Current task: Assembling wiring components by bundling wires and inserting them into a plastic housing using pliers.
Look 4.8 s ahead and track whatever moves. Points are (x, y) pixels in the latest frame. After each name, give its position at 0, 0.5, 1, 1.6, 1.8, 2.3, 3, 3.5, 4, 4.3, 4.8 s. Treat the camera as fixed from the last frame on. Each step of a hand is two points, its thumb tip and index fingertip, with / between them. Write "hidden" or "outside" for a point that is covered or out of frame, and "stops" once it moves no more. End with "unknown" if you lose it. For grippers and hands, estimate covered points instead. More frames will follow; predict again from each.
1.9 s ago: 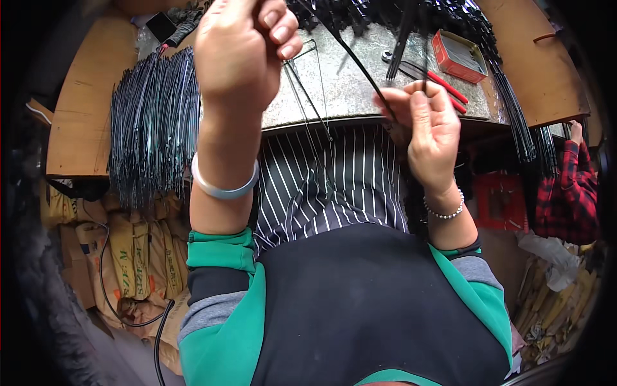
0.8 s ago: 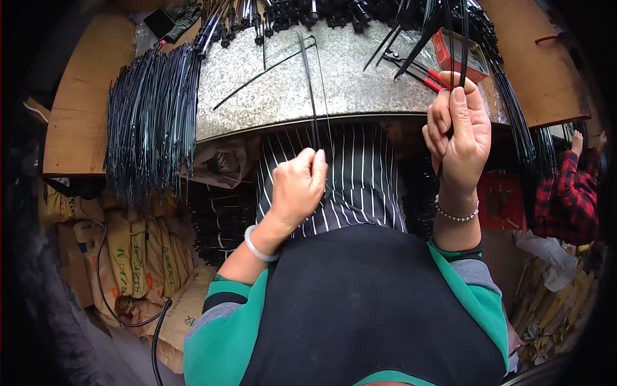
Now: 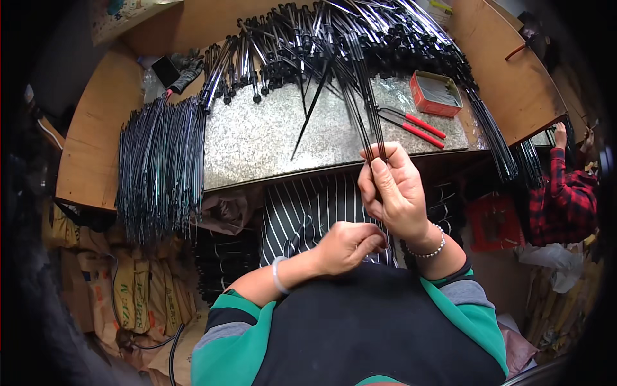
bundle of black umbrella ribs: (364, 101) (347, 95) (333, 106) (338, 141) (340, 140) stops
left hand: (379, 237)/(378, 244) (373, 98)/(308, 5) (313, 49)/(334, 58) (342, 134)/(348, 123) (341, 130)/(348, 113) (338, 144)/(360, 137) (336, 145)/(367, 139) (341, 147)/(370, 141) stops
right hand: (380, 158)/(366, 151) (394, 169)/(364, 154) (400, 192)/(381, 189) (376, 157)/(374, 150) (337, 134)/(332, 118) (338, 139)/(329, 116) (438, 80)/(439, 77) (382, 141)/(373, 131) (376, 142)/(370, 134) stops

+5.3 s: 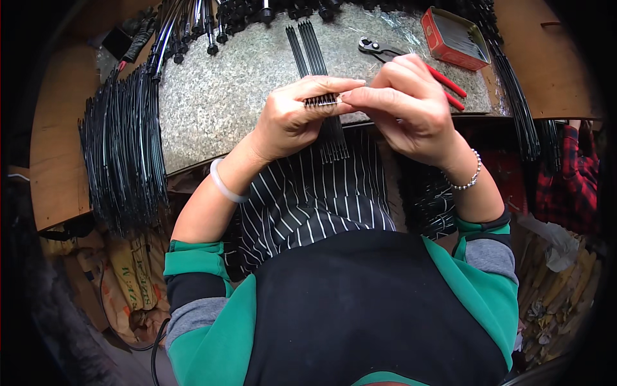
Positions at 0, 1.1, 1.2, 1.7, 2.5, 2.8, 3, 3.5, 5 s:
bundle of black umbrella ribs: (319, 95) (321, 96) (321, 96) (326, 104) (310, 191) (295, 195) (287, 195) (288, 195) (273, 224)
thin silver tie wire: (333, 100) (335, 107) (335, 107) (359, 148) (279, 277) (257, 287) (243, 284) (238, 286) (206, 307)
thin silver tie wire: hidden hidden hidden hidden hidden hidden hidden (354, 115) (348, 151)
left hand: (330, 111)/(364, 105) (332, 115)/(354, 103) (332, 117)/(353, 106) (344, 149)/(350, 96) (334, 239)/(348, 184) (310, 252)/(325, 200) (298, 255)/(311, 200) (294, 253)/(305, 202) (286, 292)/(312, 212)
right hand: (366, 106)/(352, 91) (350, 112)/(327, 95) (348, 113)/(326, 91) (394, 73)/(390, 63) (457, 34)/(460, 32) (466, 31)/(469, 29) (413, 88)/(414, 83) (373, 128)/(368, 117) (359, 186)/(353, 128)

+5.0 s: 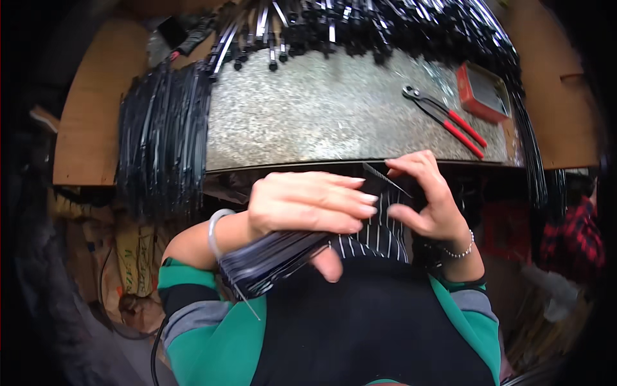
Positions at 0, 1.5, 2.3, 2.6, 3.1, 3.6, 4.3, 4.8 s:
bundle of black umbrella ribs: (313, 232) (407, 161) (376, 156) (365, 147) (361, 153) (358, 152) (355, 146) (359, 152)
thin silver tie wire: (388, 179) (416, 106) (367, 97) (355, 90) (355, 106) (360, 99) (366, 98) (376, 106)
umbrella shaft with black plastic hubs: hidden (208, 78) (318, 174) (323, 171) (334, 176) (339, 174) (342, 167) (346, 173)
right hand: (388, 213)/(391, 161) (390, 187)/(368, 172) (361, 188)/(345, 174) (350, 174)/(334, 170) (351, 170)/(337, 157) (348, 162)/(336, 151) (340, 159)/(348, 135) (358, 152)/(349, 133)

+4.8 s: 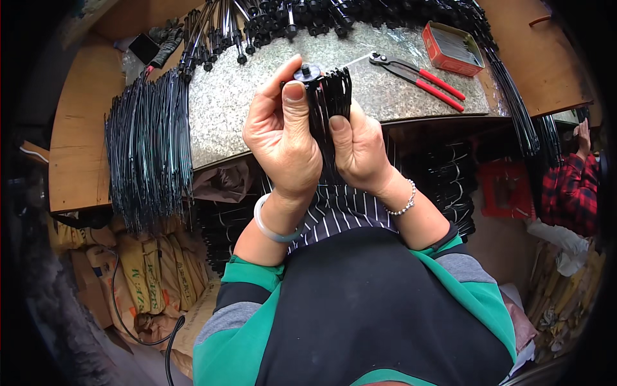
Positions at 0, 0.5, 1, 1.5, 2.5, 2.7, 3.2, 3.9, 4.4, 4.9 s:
bundle of black umbrella ribs: (330, 114) (325, 113) (321, 116) (327, 120) (326, 131) (313, 123) (303, 141) (278, 139) (281, 123) (284, 136)
thin silver tie wire: (337, 69) (332, 66) (330, 73) (337, 77) (335, 94) (317, 79) (321, 117) (292, 117) (293, 98) (302, 116)
umbrella shaft with black plastic hubs: (321, 137) (323, 137) (319, 139) (326, 142) (331, 153) (322, 142) (321, 159) (301, 160) (299, 154) (299, 162)
red-handled pliers: (417, 77) (417, 77) (417, 77) (417, 77) (417, 77) (417, 77) (417, 77) (409, 71) (373, 110) (365, 152)
left hand: (291, 85)/(295, 60) (286, 74)/(301, 56) (297, 80)/(296, 57) (293, 90)/(299, 60) (283, 90)/(322, 73) (251, 78)/(311, 55) (336, 117)/(327, 100) (305, 106)/(313, 88) (301, 95)/(306, 80) (315, 111)/(321, 97)
right hand: (330, 116)/(319, 101) (324, 116)/(319, 106) (326, 124)/(337, 101) (337, 124)/(338, 118) (335, 117)/(336, 116) (330, 130)/(322, 121) (342, 169)/(358, 105) (430, 89)/(434, 83) (414, 142)/(414, 112) (399, 195)/(392, 150)

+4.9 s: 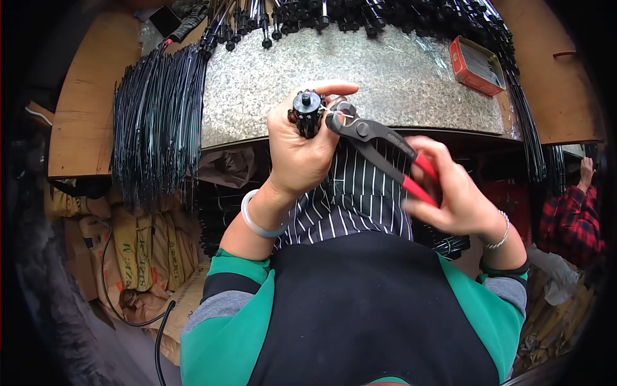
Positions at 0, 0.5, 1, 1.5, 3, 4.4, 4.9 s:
bundle of black umbrella ribs: (308, 125) (309, 128) (312, 128) (296, 110) (408, 59) (417, 62) (417, 65)
thin silver tie wire: hidden hidden hidden hidden (432, 2) (434, 35) (439, 40)
umbrella shaft with black plastic hubs: (320, 154) (322, 153) (326, 151) (320, 142) outside (417, 8) (415, 10)
red-handled pliers: (386, 154) (387, 147) (383, 142) (416, 96) (484, 99) stops
left hand: (343, 106)/(351, 92) (355, 115)/(353, 91) (345, 115)/(356, 94) (324, 81)/(333, 52) (432, 17)/outside (421, 31)/outside (422, 46)/outside
right hand: (412, 202)/(411, 156) (418, 200)/(405, 156) (411, 176)/(399, 139) (437, 130)/(442, 108) (435, 61)/(467, 12) (419, 82)/(420, 54) (410, 86)/(425, 48)

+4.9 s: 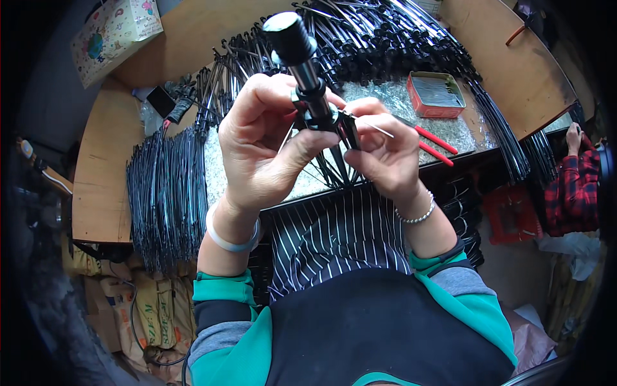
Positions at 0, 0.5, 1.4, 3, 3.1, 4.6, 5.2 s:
bundle of black umbrella ribs: (337, 147) (336, 149) (337, 132) (329, 144) (328, 144) (319, 140) (306, 139)
thin silver tie wire: (352, 118) (340, 119) (351, 68) (339, 85) (338, 85) (327, 88) (314, 94)
umbrella shaft with black plastic hubs: (318, 111) (318, 109) (335, 88) (317, 102) (316, 102) (310, 106) (294, 110)
left hand: (331, 137)/(307, 102) (330, 130)/(296, 99) (126, 269)/(49, 259) (329, 121)/(329, 67) (329, 118)/(327, 65) (340, 116)/(323, 58) (332, 112)/(298, 53)
right hand: (346, 158)/(348, 125) (343, 152)/(342, 129) (346, 124)/(336, 84) (326, 157)/(332, 133) (327, 156)/(332, 133) (325, 152)/(332, 133) (325, 154)/(334, 143)

